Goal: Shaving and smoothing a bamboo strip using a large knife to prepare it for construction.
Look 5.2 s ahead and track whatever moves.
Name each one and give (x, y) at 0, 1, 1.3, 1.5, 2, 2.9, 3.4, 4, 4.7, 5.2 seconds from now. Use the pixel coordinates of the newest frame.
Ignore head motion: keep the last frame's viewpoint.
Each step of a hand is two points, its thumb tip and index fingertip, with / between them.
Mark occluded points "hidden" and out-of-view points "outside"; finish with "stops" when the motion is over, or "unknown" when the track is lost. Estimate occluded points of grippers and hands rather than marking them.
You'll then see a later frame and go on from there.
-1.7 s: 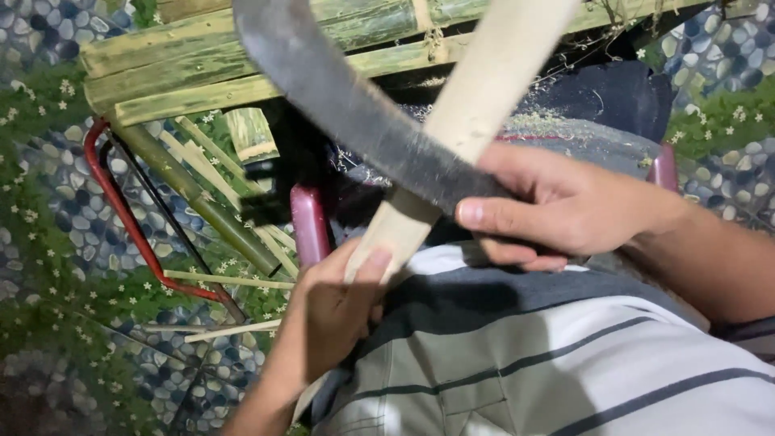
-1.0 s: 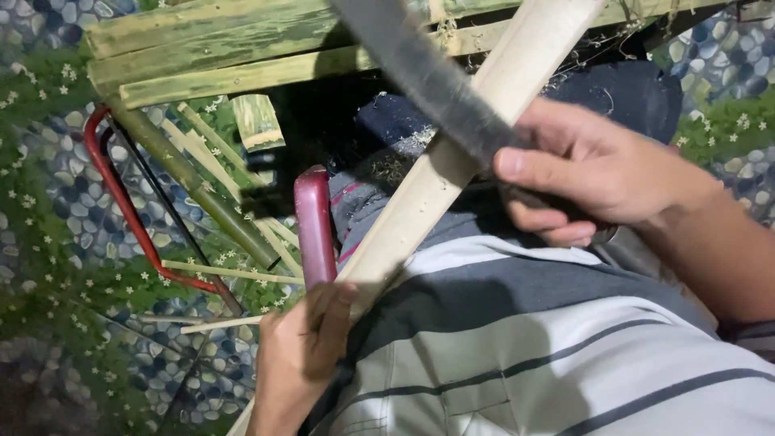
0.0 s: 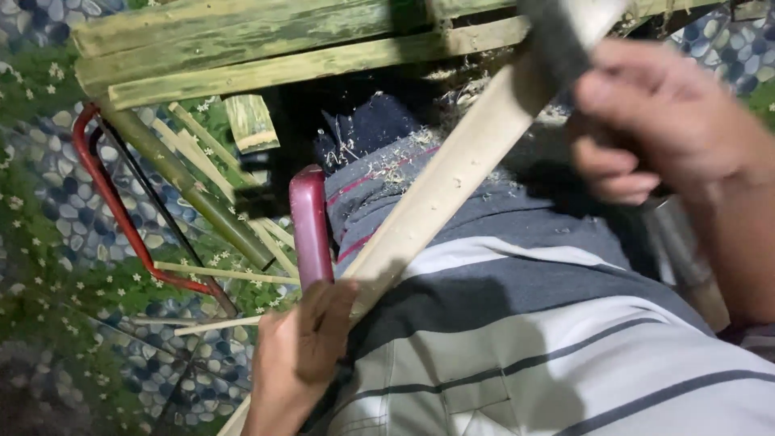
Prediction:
large curved knife: (562, 48) (573, 40) (488, 103) (572, 35) (460, 132) (459, 114) (436, 143) (419, 170) stops
long bamboo strip, green outside and pale inside: (438, 194) (444, 191) (429, 191) (443, 192) (421, 179) (479, 77) (503, 111) (505, 110) (503, 112) (498, 107)
left hand: (344, 291)/(360, 294) (351, 294)/(369, 295) (350, 284)/(367, 291) (353, 292)/(365, 288) (359, 277)/(343, 262) (414, 165)/(378, 167) (368, 226)/(397, 195) (432, 211)/(434, 207) (441, 197)/(434, 206) (439, 188)/(435, 198)
right hand: (587, 95)/(556, 104) (595, 83)/(569, 99) (524, 152)/(517, 175) (600, 81)/(592, 95) (501, 178)/(461, 184) (497, 157)/(488, 177) (467, 186)/(525, 249) (467, 216)/(475, 238) (468, 210)/(481, 230) (471, 208)/(474, 230)

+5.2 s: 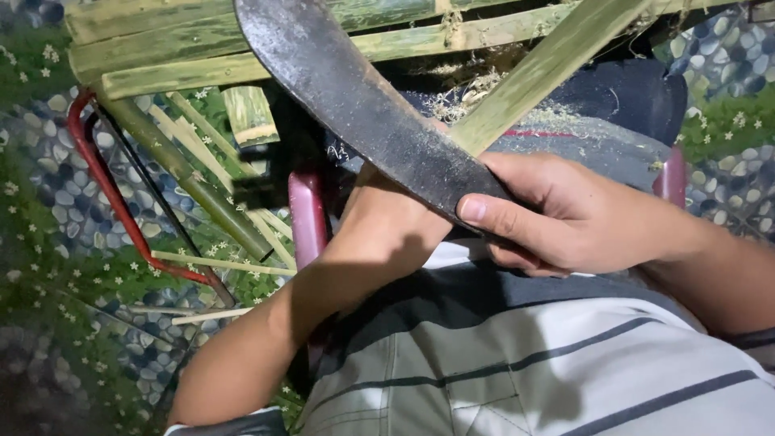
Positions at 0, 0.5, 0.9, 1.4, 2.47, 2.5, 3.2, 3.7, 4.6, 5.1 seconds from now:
large curved knife: (421, 165) (423, 162) (418, 162) (405, 187) (432, 159) (431, 159) (434, 152) (451, 143) (465, 133) (515, 79)
long bamboo strip, green outside and pale inside: (506, 104) (480, 95) (471, 103) (468, 118) (444, 116) (444, 115) (449, 106) (473, 105) (425, 179) (448, 139)
left hand: (442, 187)/(437, 197) (425, 208)/(429, 211) (405, 227)/(374, 247) (412, 230)/(393, 238) (375, 272)/(376, 277) (377, 274)/(378, 270) (380, 269)/(380, 263) (400, 253)/(377, 274) (376, 272)/(364, 281) (369, 268)/(359, 281)
right hand: (475, 210)/(477, 232) (478, 217)/(475, 236) (472, 213)/(486, 237) (464, 230)/(492, 250) (478, 207)/(510, 235) (478, 209)/(507, 234) (484, 205)/(462, 216) (501, 194)/(449, 190) (509, 186)/(501, 209) (543, 124)/(518, 136)

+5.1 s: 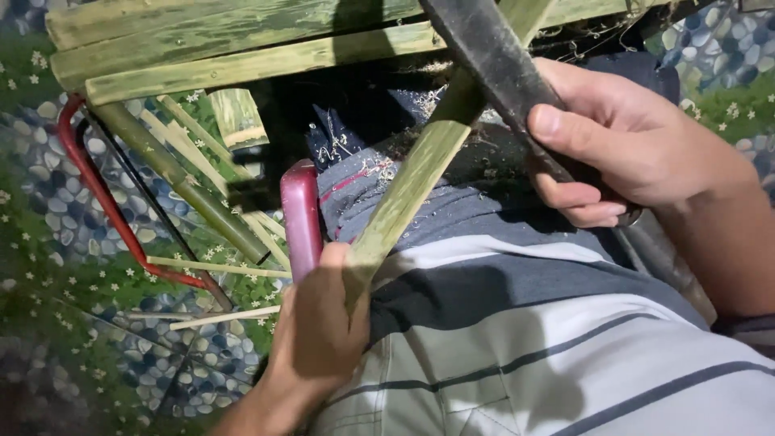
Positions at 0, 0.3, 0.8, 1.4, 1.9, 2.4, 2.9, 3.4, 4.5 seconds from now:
large curved knife: (509, 79) (510, 94) (472, 108) (470, 118) (480, 115) (500, 98) (501, 92) (514, 85) (540, 70)
long bamboo strip, green outside and pale inside: (443, 139) (433, 141) (436, 152) (429, 155) (446, 155) (455, 151) (451, 150) (459, 151) (469, 149)
left hand: (366, 271)/(357, 284) (390, 277)/(339, 276) (418, 256)/(397, 267) (399, 253)/(378, 263) (395, 254)/(376, 261) (400, 255)/(384, 260) (402, 258)/(384, 268) (393, 275)/(381, 278) (391, 290)/(378, 288)
right hand: (538, 124)/(513, 136) (540, 140)/(511, 147) (513, 157)/(508, 173) (516, 176)/(485, 196) (521, 168)/(512, 199) (535, 150)/(526, 187) (537, 145)/(530, 177) (546, 139)/(530, 170) (576, 128)/(559, 154)

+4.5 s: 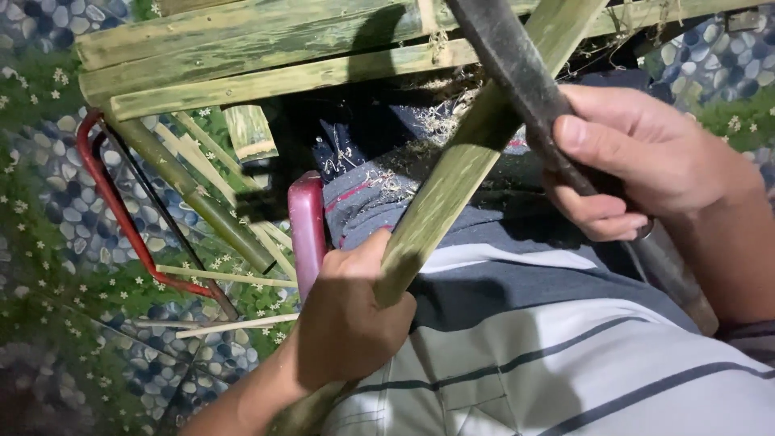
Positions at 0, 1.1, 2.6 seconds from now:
large curved knife: (530, 87) (638, 56) (636, 56)
long bamboo strip, green outside and pale inside: (466, 160) (488, 168) (484, 171)
left hand: (392, 295)/(379, 293) (407, 303)/(397, 310) (405, 307)/(397, 311)
right hand: (565, 140)/(550, 165) (652, 41)/(618, 84) (649, 42)/(638, 81)

